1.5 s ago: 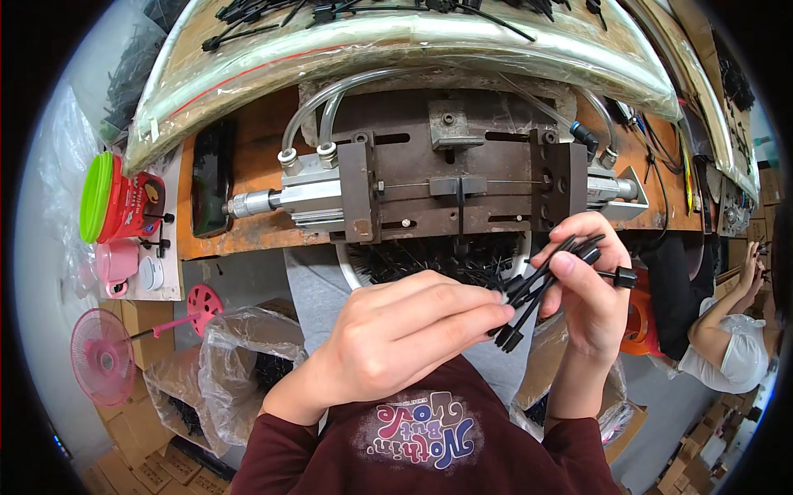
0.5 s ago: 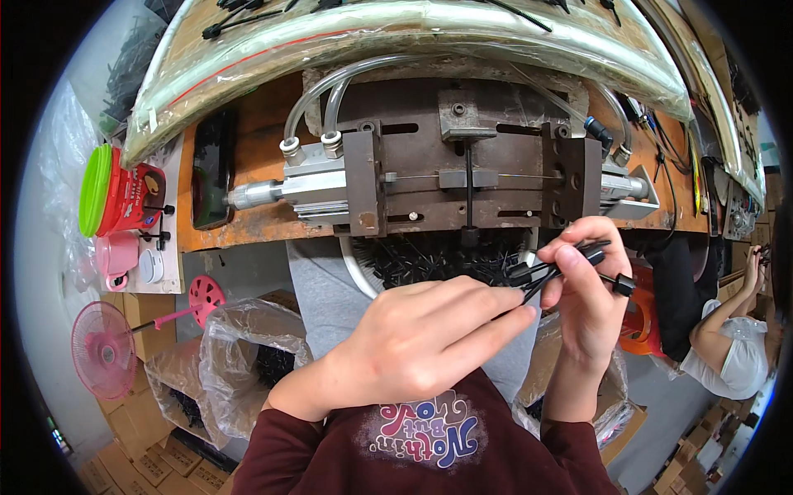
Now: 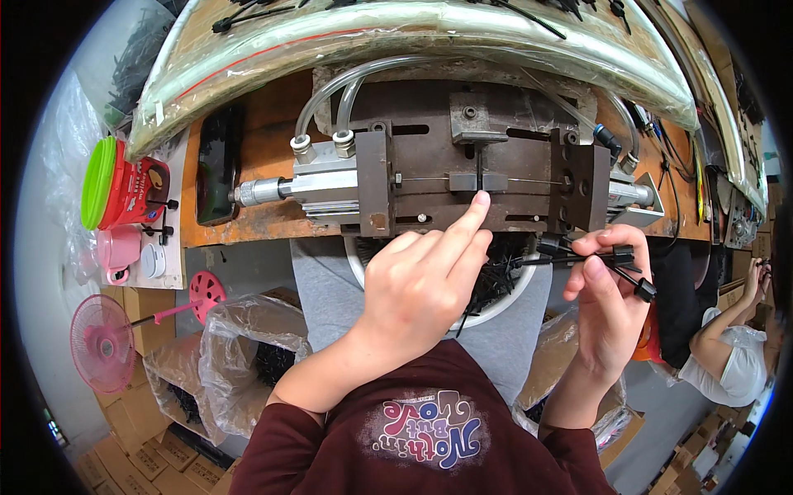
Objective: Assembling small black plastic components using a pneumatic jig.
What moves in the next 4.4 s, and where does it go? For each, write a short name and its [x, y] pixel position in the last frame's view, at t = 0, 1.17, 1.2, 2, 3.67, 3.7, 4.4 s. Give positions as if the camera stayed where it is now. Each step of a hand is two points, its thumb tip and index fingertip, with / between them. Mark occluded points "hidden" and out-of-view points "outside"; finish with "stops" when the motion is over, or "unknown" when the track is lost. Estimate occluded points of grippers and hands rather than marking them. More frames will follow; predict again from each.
first bunch of black plastic stems: [595, 259] [600, 270] [599, 270] [575, 285] hidden hidden hidden
black plastic stem with head: hidden [480, 181] [480, 181] [480, 204] hidden hidden hidden
black plastic stem with head: hidden hidden hidden hidden [481, 175] [481, 175] [475, 197]
left hand: [476, 261]/[477, 238] [477, 269]/[481, 246] [477, 266]/[480, 243] [502, 340]/[527, 319] [473, 349]/[474, 317] [474, 348]/[475, 317] [471, 347]/[469, 331]
right hand: [589, 261]/[606, 233] [577, 263]/[612, 242] [579, 266]/[618, 242] [535, 279]/[568, 224] [490, 253]/[487, 234] [490, 252]/[488, 234] [542, 121]/[561, 99]

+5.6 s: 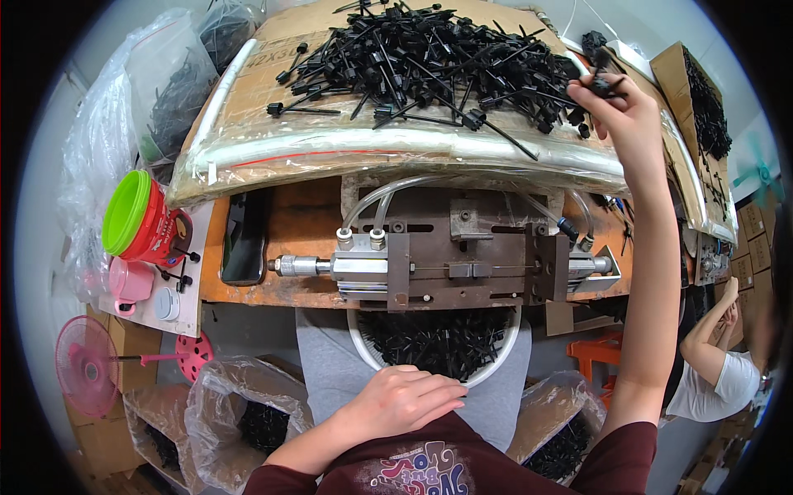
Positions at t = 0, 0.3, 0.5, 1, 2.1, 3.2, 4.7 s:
second bunch of black plastic stems: [600, 79] [620, 113] [634, 127] [495, 324] [548, 323] [560, 343] [548, 321]
left hand: [457, 405]/[460, 391] [463, 404]/[469, 388] [462, 399]/[473, 382] [473, 377]/[479, 347] [488, 349]/[497, 308] [471, 326]/[473, 304] [465, 330]/[472, 311]
right hand: [573, 92]/[579, 89] [613, 102]/[609, 100] [628, 123]/[623, 118] [489, 336]/[491, 306] [562, 307]/[546, 306] [543, 333]/[554, 327] [534, 325]/[548, 318]

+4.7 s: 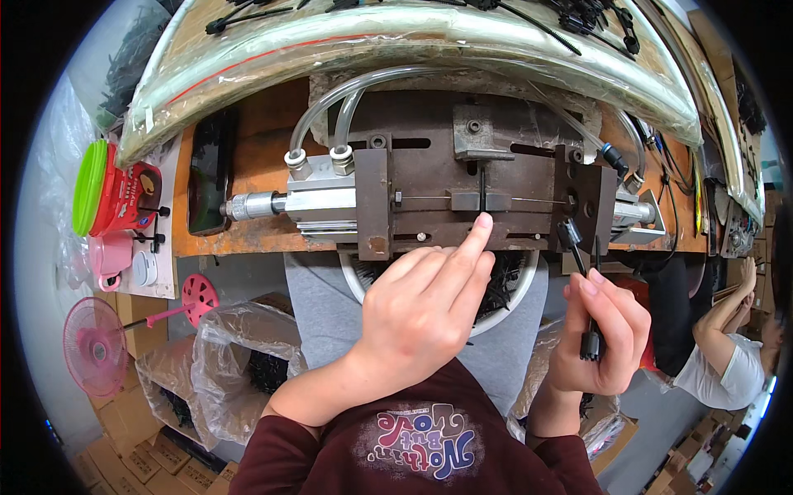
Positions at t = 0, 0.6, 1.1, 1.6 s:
second bunch of black plastic stems: [582, 285] [583, 322] [625, 297] [569, 307]
left hand: [473, 281]/[482, 258] [514, 326]/[529, 259] [475, 297]/[484, 269] [476, 271]/[482, 248]
right hand: [563, 285]/[584, 282] [570, 327]/[585, 314] [626, 322]/[626, 266] [525, 330]/[567, 315]

